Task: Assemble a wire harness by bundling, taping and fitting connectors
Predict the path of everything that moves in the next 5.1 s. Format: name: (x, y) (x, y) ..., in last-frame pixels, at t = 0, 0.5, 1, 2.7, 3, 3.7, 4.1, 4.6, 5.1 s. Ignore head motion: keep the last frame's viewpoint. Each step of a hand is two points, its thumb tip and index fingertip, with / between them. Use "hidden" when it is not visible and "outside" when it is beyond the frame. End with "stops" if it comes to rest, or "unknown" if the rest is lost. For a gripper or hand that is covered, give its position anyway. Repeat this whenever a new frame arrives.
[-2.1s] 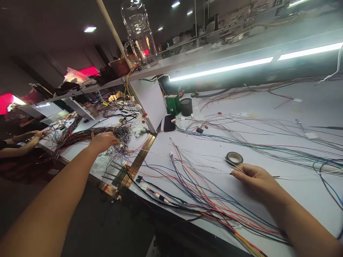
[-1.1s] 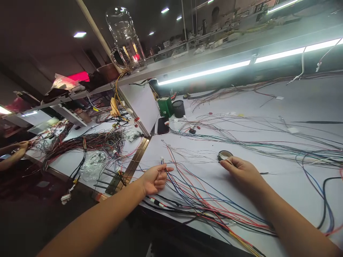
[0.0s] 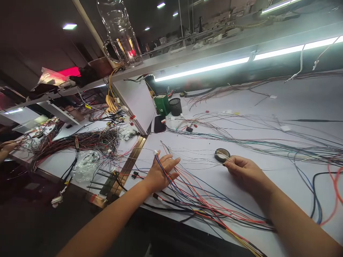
multicolored wire harness with white connectors: (196, 205) (197, 203) (205, 203) (173, 189) (169, 187) (176, 186) (172, 186) (174, 181) (174, 184)
left hand: (177, 175)/(181, 160) (178, 190)/(177, 191) (211, 188)/(212, 185) (155, 143)/(162, 146) (156, 146)/(166, 150) (161, 152)/(164, 148) (151, 145)/(159, 144) (155, 147)/(159, 148) (162, 151)/(167, 152)
right hand: (226, 162)/(232, 169) (215, 172)/(220, 178) (218, 164)/(218, 170) unknown

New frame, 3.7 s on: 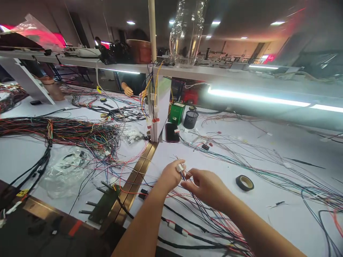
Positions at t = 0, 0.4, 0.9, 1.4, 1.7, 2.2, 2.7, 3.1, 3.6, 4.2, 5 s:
multicolored wire harness with white connectors: (212, 218) (215, 220) (216, 213) (212, 215) (213, 216) (211, 216) (213, 217) (214, 218) stops
left hand: (188, 168)/(186, 163) (186, 159)/(188, 158) (190, 164)/(189, 164) (196, 169)/(196, 170) (197, 170)/(197, 174) (195, 165)/(193, 167) (199, 169)/(196, 170) (200, 170)/(198, 170) (200, 169)/(196, 169) (197, 166)/(196, 168) (197, 166)/(196, 168)
right hand: (184, 180)/(191, 183) (190, 175)/(194, 182) (201, 170)/(198, 174) (200, 174)/(197, 177) (200, 173)/(198, 176) (198, 182)/(195, 184) (201, 176)/(200, 178) (202, 175)/(200, 177) (201, 174)/(199, 178) (209, 171)/(202, 168) (207, 176)/(201, 177)

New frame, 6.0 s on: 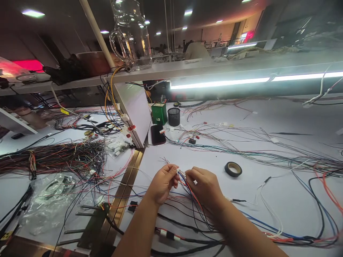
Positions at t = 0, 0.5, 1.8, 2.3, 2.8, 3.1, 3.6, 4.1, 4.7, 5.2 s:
black tape roll: (233, 169) (233, 169) (233, 169) (233, 169) (233, 169) (233, 169) (233, 169) (233, 169) (228, 172) (230, 186)
multicolored wire harness with white connectors: (203, 216) (203, 219) (201, 221) (196, 216) (216, 247) outside outside outside (256, 251) (242, 240)
left hand: (177, 167)/(178, 169) (180, 168)/(180, 172) (180, 170)/(181, 173) (181, 173)/(182, 174) (180, 170)/(176, 167) (192, 192)/(182, 192) (205, 231)/(194, 223) (190, 223)/(184, 208) (178, 198)/(180, 200) (171, 191)/(178, 189)
right hand: (188, 174)/(187, 180) (186, 175)/(182, 173) (187, 177)/(184, 174) (185, 178)/(185, 178) (171, 183)/(169, 178) (201, 215)/(193, 217) outside/(195, 218) (193, 229)/(186, 238) (241, 183)/(236, 181) unknown

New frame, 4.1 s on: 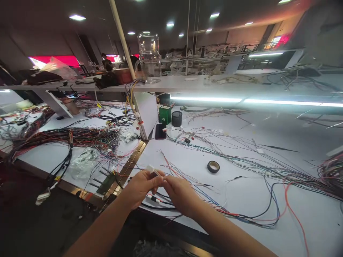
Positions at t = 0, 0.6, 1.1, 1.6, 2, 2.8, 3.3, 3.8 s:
black tape roll: (213, 166) (205, 165) (196, 168) (178, 175) (171, 169) (160, 166) (156, 177) (173, 170)
multicolored wire harness with white connectors: (188, 203) (194, 197) (188, 190) (180, 194) (179, 191) (177, 196) (176, 195) (180, 192)
left hand: (162, 175)/(163, 173) (160, 166)/(162, 169) (157, 162)/(162, 163) (158, 165)/(163, 166) (158, 168)/(164, 164) (161, 173)/(161, 163) (157, 165)/(159, 165) (155, 163)/(158, 164)
right hand: (165, 183)/(161, 189) (209, 172)/(207, 171) unknown

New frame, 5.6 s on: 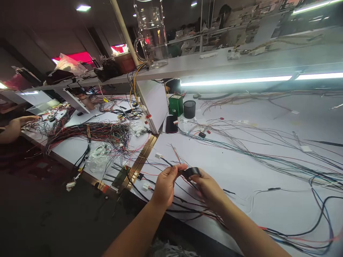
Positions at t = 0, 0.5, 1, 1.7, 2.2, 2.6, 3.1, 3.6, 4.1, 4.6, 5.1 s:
black tape roll: (191, 173) (191, 184) (190, 196) (203, 186) (191, 195) (187, 191) stops
multicolored wire harness with white connectors: (204, 208) (185, 193) (191, 206) (206, 210) (201, 208) (199, 207) (199, 209) (207, 208) (208, 210) (205, 211) (201, 210)
left hand: (177, 167)/(185, 168) (182, 170)/(190, 170) (183, 171)/(189, 168) (186, 179)/(193, 181) (183, 179)/(185, 180) (176, 195)/(177, 195) (172, 192)/(172, 194) (177, 195)/(178, 197) (179, 195)/(178, 193) (182, 202)/(175, 182) (182, 196)/(183, 192)

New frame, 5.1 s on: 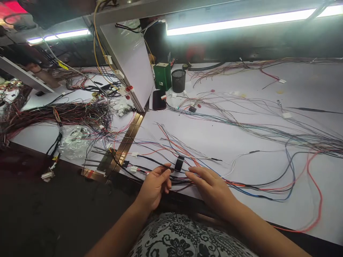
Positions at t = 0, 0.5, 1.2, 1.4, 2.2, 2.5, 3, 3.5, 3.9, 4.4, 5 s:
black tape roll: (180, 163) (179, 163) hidden hidden (205, 143) stops
multicolored wire harness with white connectors: (190, 180) (183, 181) (185, 182) (187, 182) (187, 179) (185, 178) (189, 177) (203, 175) (204, 169) (215, 170) (218, 169)
left hand: (171, 170)/(172, 167) (175, 165)/(175, 163) (174, 169)/(173, 165) (174, 168)/(172, 168) (174, 160)/(177, 152) (164, 160)/(171, 152) (161, 184)/(164, 174) (184, 175)/(188, 170) (181, 171)/(187, 168) (215, 180)/(222, 167) (211, 169)/(216, 159)
right hand: (197, 183)/(185, 174) (179, 168)/(172, 164) (179, 167)/(184, 173) (179, 166)/(183, 172) (190, 159)/(186, 159) (176, 170)/(173, 170) (174, 180)/(172, 176) (233, 196)/(223, 186) (235, 179)/(232, 160) (237, 178)/(232, 165) (245, 182)/(249, 162)

